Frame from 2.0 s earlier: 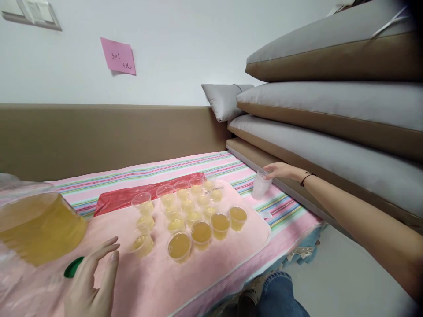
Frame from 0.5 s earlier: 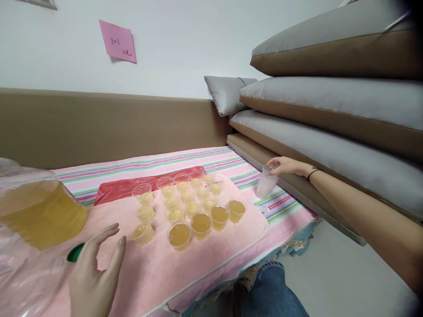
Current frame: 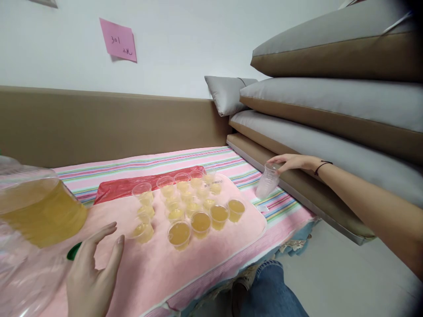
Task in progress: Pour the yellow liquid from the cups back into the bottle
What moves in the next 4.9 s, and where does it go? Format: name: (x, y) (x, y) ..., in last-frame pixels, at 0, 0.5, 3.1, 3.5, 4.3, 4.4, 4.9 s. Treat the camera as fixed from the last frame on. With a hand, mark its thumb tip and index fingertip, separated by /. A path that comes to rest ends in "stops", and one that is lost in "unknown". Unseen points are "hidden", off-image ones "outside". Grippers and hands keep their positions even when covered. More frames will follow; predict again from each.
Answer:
left hand: (122, 237)/(116, 227) (123, 237)/(117, 226) (123, 238)/(116, 228) (124, 238)/(116, 228) (142, 238)/(120, 228) (147, 236)/(122, 225) (150, 235)/(125, 225)

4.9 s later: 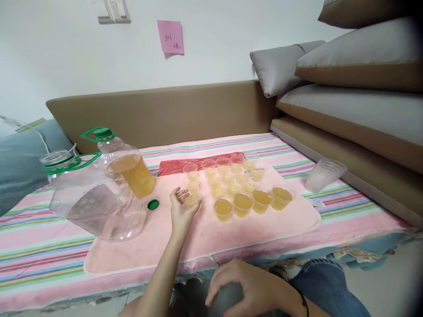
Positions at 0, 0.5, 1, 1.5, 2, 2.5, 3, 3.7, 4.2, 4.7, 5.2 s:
small clear plastic cup: (192, 201) (201, 210) (206, 207) (207, 206) (208, 205) (208, 205) (208, 205) (199, 194) (200, 185) (203, 184) (206, 183)
left hand: (199, 199)/(181, 189) (211, 210)/(199, 194) (209, 211)/(206, 191) (208, 211)/(208, 190) (207, 211)/(210, 191) (207, 211)/(210, 191) (208, 210)/(209, 190) (208, 196)/(197, 179) (208, 188)/(202, 172) (206, 190)/(207, 173) (205, 190)/(212, 173)
right hand: outside/(204, 312) outside/(201, 312) outside/(200, 310) outside/(200, 310) outside/(199, 311) outside/(199, 312) outside/(199, 313) outside/(198, 309) outside/(196, 309) outside/(196, 306) outside/(196, 303)

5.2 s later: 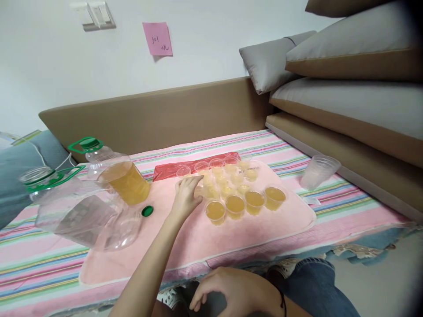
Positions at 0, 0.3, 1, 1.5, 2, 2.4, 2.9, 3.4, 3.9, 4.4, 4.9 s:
small clear plastic cup: (198, 188) (200, 187) (204, 188) (201, 190) (199, 191) (189, 198) (217, 209) (318, 144) (329, 150) hidden hidden
left hand: (197, 196)/(203, 178) (197, 194)/(209, 178) (199, 186)/(217, 181) (191, 189)/(213, 182) (190, 191)/(210, 183) (198, 202)/(185, 177) (227, 212)/(210, 186) (208, 205)/(196, 184) (195, 201)/(183, 183) (195, 200)/(183, 183) (189, 199)/(176, 184)
right hand: outside/(187, 313) outside/(188, 310) outside/(190, 310) outside/(192, 310) outside/(192, 310) outside/(207, 315) (225, 221)/(215, 195) (322, 151)/(312, 130) (337, 154)/(321, 141) (326, 166)/(310, 155) (273, 170)/(269, 159)

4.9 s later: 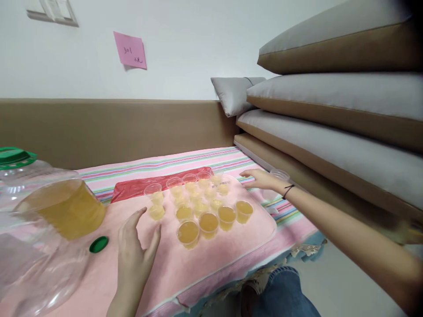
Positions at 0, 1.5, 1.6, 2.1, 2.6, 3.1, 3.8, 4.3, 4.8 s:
small clear plastic cup: (223, 187) (230, 187) (231, 183) (204, 192) (196, 198) (192, 203) stops
left hand: (159, 226)/(144, 209) (177, 226)/(177, 213) (178, 225)/(177, 212) (176, 224)/(174, 213) (169, 220)/(167, 215) (166, 220)/(166, 216) stops
right hand: (243, 186)/(239, 177) (231, 186)/(229, 178) (232, 183)/(229, 173) (206, 197)/(199, 184) (198, 205)/(191, 189) (196, 209)/(187, 194) stops

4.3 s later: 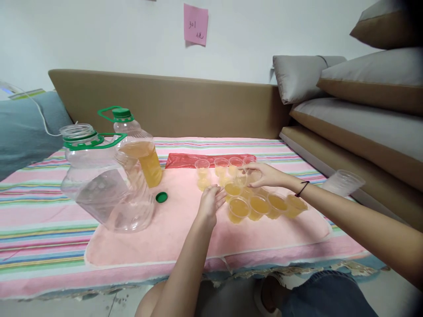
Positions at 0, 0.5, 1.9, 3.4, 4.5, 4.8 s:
small clear plastic cup: (247, 177) (247, 177) (262, 177) (256, 182) (296, 159) (367, 154)
left hand: (218, 187)/(218, 186) (218, 188)/(218, 186) (217, 188)/(217, 187) (217, 189)/(217, 189) (210, 191)/(210, 189) (210, 191)/(210, 187)
right hand: (248, 186)/(238, 171) (247, 186)/(238, 170) (266, 183)/(258, 169) (266, 178)/(252, 179) (295, 167)/(300, 145) (355, 154)/(387, 137)

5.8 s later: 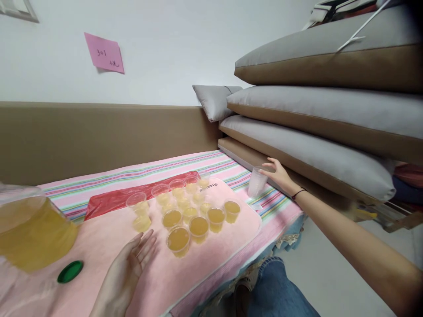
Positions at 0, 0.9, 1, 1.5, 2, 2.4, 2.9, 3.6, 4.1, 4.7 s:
small clear plastic cup: (204, 181) (204, 181) (204, 181) (212, 187) (208, 193) (209, 198) (207, 200) (205, 200) (201, 203) (198, 203)
left hand: (143, 239)/(144, 233) (139, 243)/(140, 238) (139, 243)/(140, 239) (138, 244)/(139, 240) (138, 244)/(138, 241) (138, 244)/(138, 241) (137, 245)/(138, 241) (136, 245)/(138, 243) stops
right hand: (259, 170)/(266, 158) (207, 206)/(209, 186) (208, 203)/(211, 183) (210, 187)/(218, 167) (202, 202)/(202, 182) (200, 208)/(195, 189) (201, 210)/(191, 190) (200, 210)/(187, 193) (199, 210)/(183, 200) (199, 207)/(176, 210)

